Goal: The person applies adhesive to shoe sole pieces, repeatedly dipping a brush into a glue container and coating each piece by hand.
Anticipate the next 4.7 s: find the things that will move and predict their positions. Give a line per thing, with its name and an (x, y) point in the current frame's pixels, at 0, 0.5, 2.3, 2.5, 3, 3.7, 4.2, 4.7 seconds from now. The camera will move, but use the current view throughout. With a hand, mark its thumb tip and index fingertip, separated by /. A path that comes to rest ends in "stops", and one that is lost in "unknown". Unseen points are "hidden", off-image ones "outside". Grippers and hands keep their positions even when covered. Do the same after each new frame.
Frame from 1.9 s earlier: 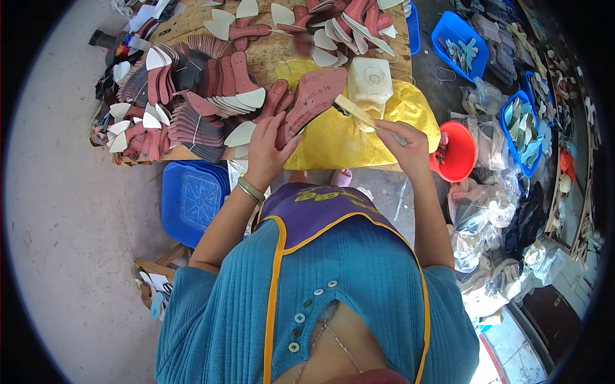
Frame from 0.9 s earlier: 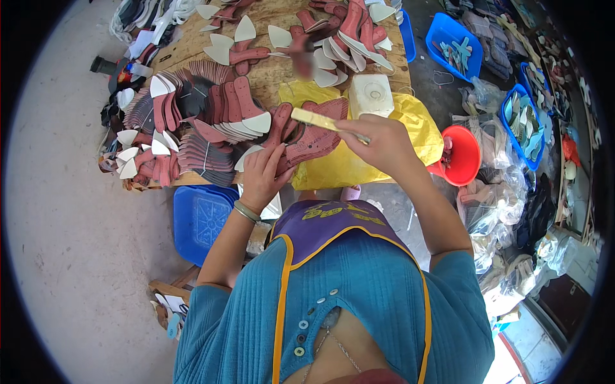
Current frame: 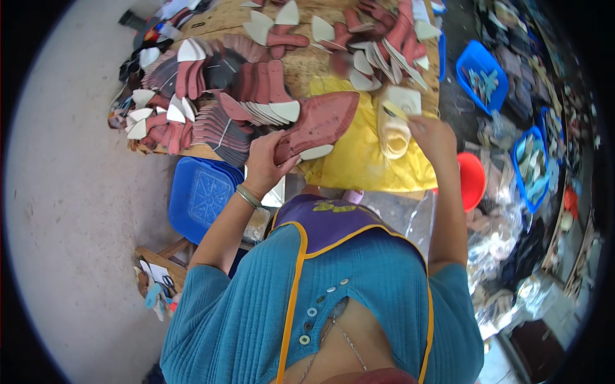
glue brush: (400, 113) (412, 113) (428, 146) (435, 150) (437, 145) (404, 153) (399, 150) (389, 159)
red sole piece with white toe: (319, 123) (263, 34) (282, 39) stops
red sole piece with white toe: (293, 127) (293, 127) (293, 127) (289, 138) (265, 104) (274, 110) (340, 135) (368, 154)
left hand: (294, 156)/(281, 129) (264, 50)/(275, 47) (322, 118)/(322, 104) (320, 124)/(316, 114) (251, 114)/(245, 111) (278, 115)/(285, 122) (336, 146)/(342, 153) (364, 165)/(367, 170)
right hand: (408, 126)/(410, 118) (426, 133)/(427, 127) (436, 168)/(439, 161) (442, 173)/(445, 166) (447, 167)/(448, 160) (414, 163)/(414, 157) (407, 167)/(407, 162) (401, 178)/(401, 170)

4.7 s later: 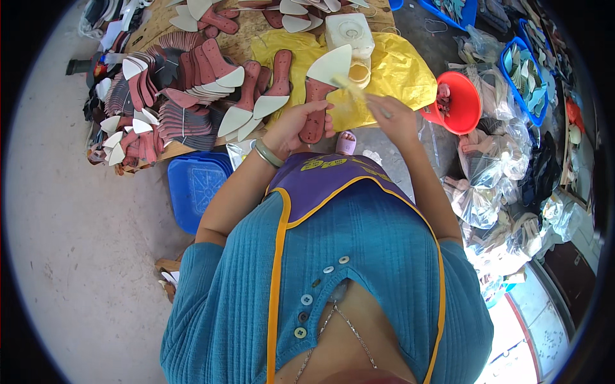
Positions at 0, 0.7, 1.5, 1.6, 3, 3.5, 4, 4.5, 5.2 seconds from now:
glue brush: (354, 90) (410, 55) (373, 92) (375, 92) (357, 49) (369, 52) (372, 42) (384, 53) (373, 43)
red sole piece with white toe: (321, 89) (318, 87) (296, 78) (298, 78) (302, 87) (263, 60) (198, 14) (216, 28) (212, 29)
left hand: (323, 102)/(331, 108) (311, 91)/(326, 105) (294, 110)/(278, 89) (295, 110)/(279, 89) (287, 121)/(277, 96) (269, 96)/(241, 74) (203, 22)/(208, 19) (235, 22)/(233, 21) (284, 67)/(300, 67)
right hand: (373, 107)/(371, 98) (418, 70)/(420, 64) (386, 104)/(386, 100) (387, 104)/(387, 100) (374, 74)/(373, 63) (388, 64)/(390, 59) (391, 60)/(395, 53) (397, 71)/(401, 65) (389, 65)/(394, 57)

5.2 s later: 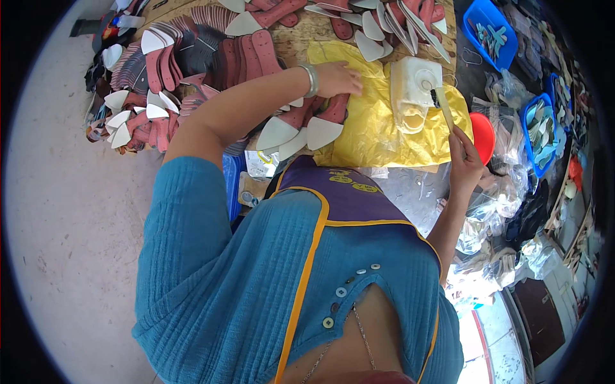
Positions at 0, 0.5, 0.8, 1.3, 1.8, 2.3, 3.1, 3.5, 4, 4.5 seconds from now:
glue brush: (445, 108) (443, 143) (419, 128) (420, 137) (458, 133) (454, 132) (422, 143) (442, 120) (449, 119) (438, 125)
red sole piece with white toe: (331, 117) (341, 114) (358, 87) (371, 139) (399, 146) (390, 142) (369, 119) (376, 128) (375, 135) (375, 135)
left hand: (339, 87)/(356, 91) (341, 90)/(349, 87) (341, 106)/(337, 99) (373, 153)/(371, 150) (397, 161)/(395, 157) (386, 147)/(387, 147) (354, 148)/(343, 124) (354, 158)/(349, 129) (348, 166)/(346, 137) (346, 158)/(355, 134)
right hand: (453, 138)/(458, 129) (450, 163)/(454, 157) (429, 140)/(429, 133) (429, 152)/(428, 145) (452, 152)/(455, 145) (459, 148)/(460, 140) (431, 162)/(430, 154) (448, 145)/(449, 135) (452, 144)/(455, 133) (439, 147)/(441, 137)

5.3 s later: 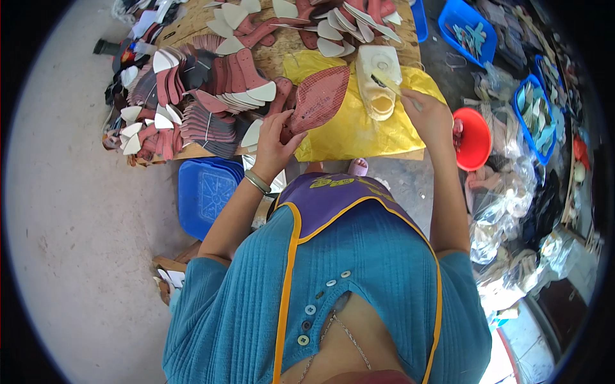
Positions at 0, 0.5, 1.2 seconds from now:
glue brush: (389, 84) (370, 26) (391, 63)
red sole piece with white toe: (316, 101) (286, 75) (264, 33)
left hand: (302, 135)/(292, 112) (285, 112)/(273, 94) (270, 42)/(266, 44)
right hand: (403, 100)/(403, 94) (387, 46)/(388, 37) (403, 85)/(405, 76)

